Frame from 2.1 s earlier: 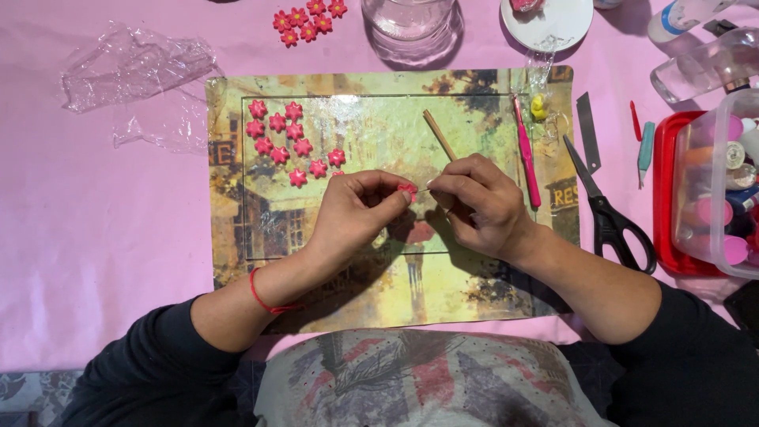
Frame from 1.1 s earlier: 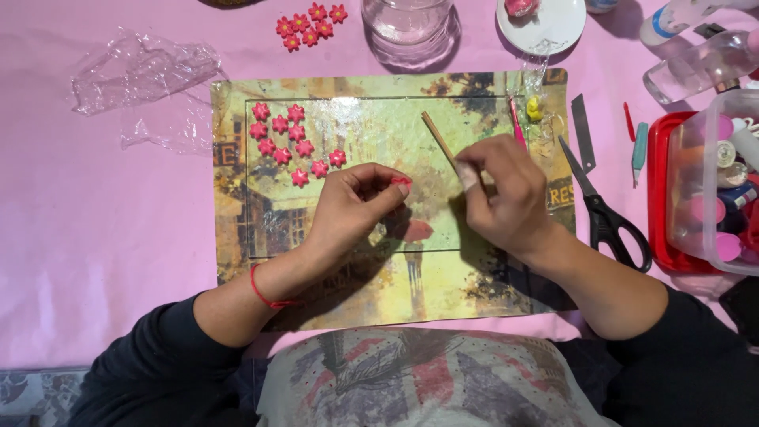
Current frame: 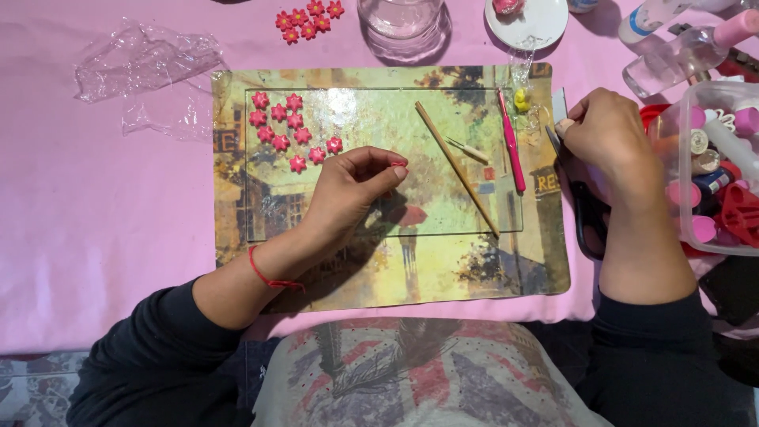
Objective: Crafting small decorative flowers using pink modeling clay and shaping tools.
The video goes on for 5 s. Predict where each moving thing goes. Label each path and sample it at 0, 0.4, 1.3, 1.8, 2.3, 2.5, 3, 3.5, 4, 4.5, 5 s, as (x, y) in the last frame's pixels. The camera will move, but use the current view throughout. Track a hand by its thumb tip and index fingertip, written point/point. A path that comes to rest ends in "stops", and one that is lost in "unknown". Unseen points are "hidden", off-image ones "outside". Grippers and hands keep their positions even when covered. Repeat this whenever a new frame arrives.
pink clay flower: (398, 164) (403, 169) (407, 173) (411, 177) (413, 180) (413, 180) (413, 185) (418, 189) (417, 193) (415, 199) (413, 192)
metal utility blade: (560, 114) (599, 91) (477, 163) (477, 166) (478, 167) (478, 168) (483, 161) (476, 163) (475, 166) (475, 178) (487, 154)
left hand: (401, 175)/(404, 166) (402, 174)/(404, 166) (409, 176)/(410, 170) (412, 178)/(412, 172) (409, 177)/(413, 173) (410, 177)/(414, 173) (409, 176)/(412, 172) (412, 182)/(416, 176) (411, 182)/(416, 181) stops
right hand: (570, 129)/(579, 122) (617, 108)/(606, 97) (453, 172)/(471, 167) (449, 175)/(468, 169) (448, 175)/(467, 171) (446, 177)/(465, 171) (456, 170)/(475, 165) (450, 174)/(470, 169) (449, 177)/(467, 172) (443, 193)/(459, 184) (463, 163)/(483, 158)

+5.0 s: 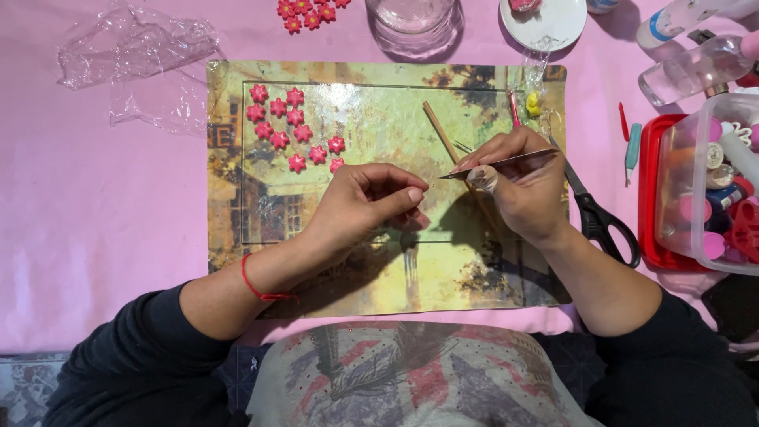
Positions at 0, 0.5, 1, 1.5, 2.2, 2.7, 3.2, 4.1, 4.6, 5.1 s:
metal utility blade: (498, 164) (491, 171) (487, 176) (485, 178) (482, 196) (492, 170) (485, 177) (479, 181) (484, 176) (487, 173)
right hand: (471, 171)/(491, 166) (463, 180)/(483, 174) (460, 188)/(479, 180) (458, 187)/(477, 180) (449, 204)/(464, 197) (464, 181)/(484, 175) (458, 188)/(477, 181) (453, 191)/(472, 184) (457, 188)/(474, 179) (460, 184)/(480, 177)

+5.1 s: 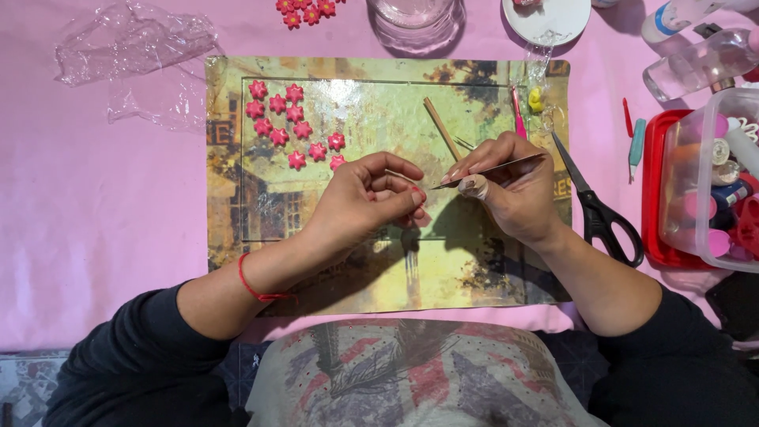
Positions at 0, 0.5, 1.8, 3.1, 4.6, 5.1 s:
metal utility blade: (489, 171) (484, 171) (481, 192) (482, 168) (493, 177) (495, 164)
right hand: (461, 182)/(481, 174) (457, 182)/(476, 175) (446, 200)/(462, 193) (457, 181)/(475, 174) (455, 189)/(472, 179) (459, 169)/(478, 162)

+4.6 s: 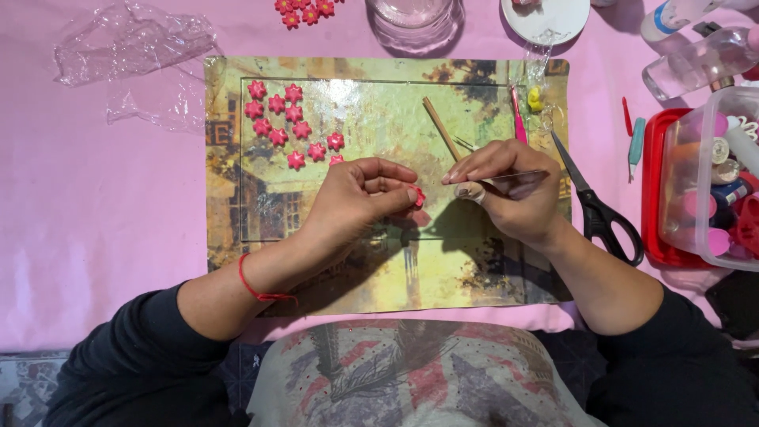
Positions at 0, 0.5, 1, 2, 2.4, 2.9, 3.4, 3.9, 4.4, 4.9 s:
pink clay flower: (417, 198) (405, 194) (409, 178) (400, 178) stops
metal utility blade: (493, 178) (495, 165) (495, 162) (617, 106) (604, 119) (602, 113) stops
yellow clay in plastic wrap: (535, 98) (535, 98) (535, 98) (535, 98) (535, 98) (535, 97) (452, 187) (438, 189) (434, 197) (523, 106)
pink crochet hook: (521, 133) (521, 133) (521, 133) (521, 133) (521, 133) (519, 142) (501, 120) stops
left hand: (416, 195)/(413, 177) (412, 199)/(416, 186) (406, 178)/(405, 171) (385, 163)/(390, 153) (395, 183)/(399, 175) (401, 181)/(408, 168) (422, 193)/(423, 172) (428, 199)/(432, 193) (427, 194)/(427, 192) (403, 170)/(393, 171)
right hand: (456, 190)/(472, 180) (460, 170)/(479, 163) (457, 167)/(475, 161) (604, 118)/(636, 101) (594, 133)/(622, 114) (535, 106)/(549, 92) (448, 207)/(455, 181) (430, 212)/(432, 192) (427, 217)/(435, 202) (512, 114)/(516, 110)

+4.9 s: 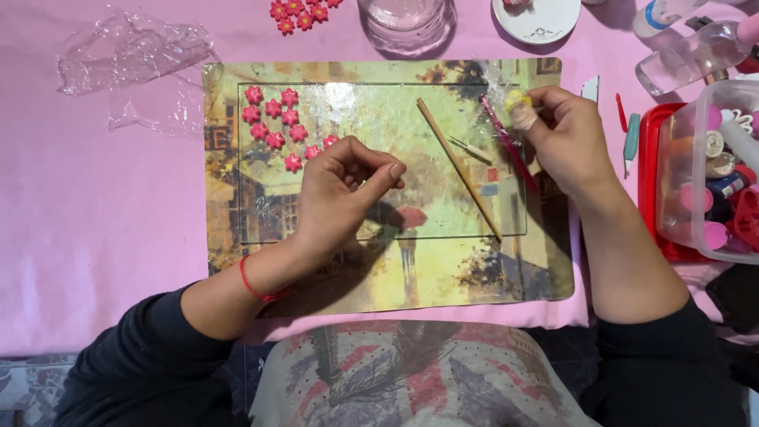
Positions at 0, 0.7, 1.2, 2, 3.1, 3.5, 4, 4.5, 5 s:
left hand: (396, 168)/(386, 169) (403, 165)/(395, 166) (399, 167)/(394, 157) (401, 175)/(401, 167) (399, 173)/(402, 155) (400, 184)/(399, 162) (399, 179)/(397, 166) stops
right hand: (507, 110)/(511, 107) (481, 138)/(485, 129) (463, 150)/(468, 141) (459, 154)/(465, 141) stops

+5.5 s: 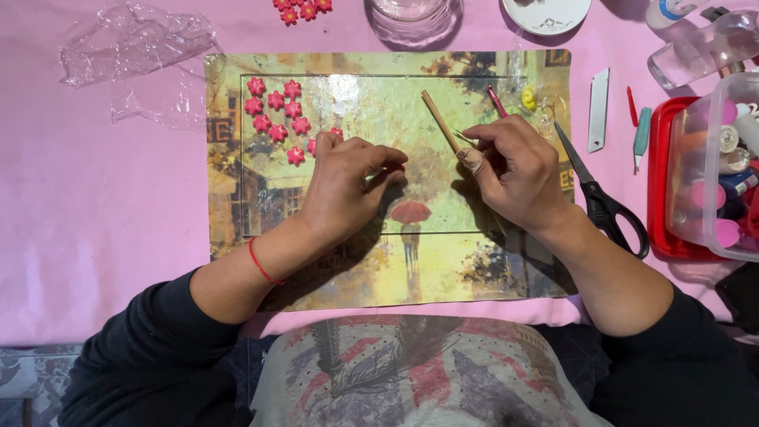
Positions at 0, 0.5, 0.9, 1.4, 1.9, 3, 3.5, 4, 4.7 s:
left hand: (400, 177)/(402, 165) (398, 176)/(400, 164) (396, 169)/(396, 164) (392, 170)/(396, 160) (386, 187)/(386, 182) (383, 183)/(392, 167) (383, 186)/(392, 174) (385, 188)/(392, 178) (397, 171)/(393, 163)
right hand: (461, 144)/(466, 130) (461, 141)/(467, 127) (462, 139)/(467, 126) (462, 138)/(466, 125) (470, 133)/(470, 125) (469, 133)/(470, 124) (469, 132)/(469, 124) (468, 133)/(470, 125) (479, 150)/(492, 146)

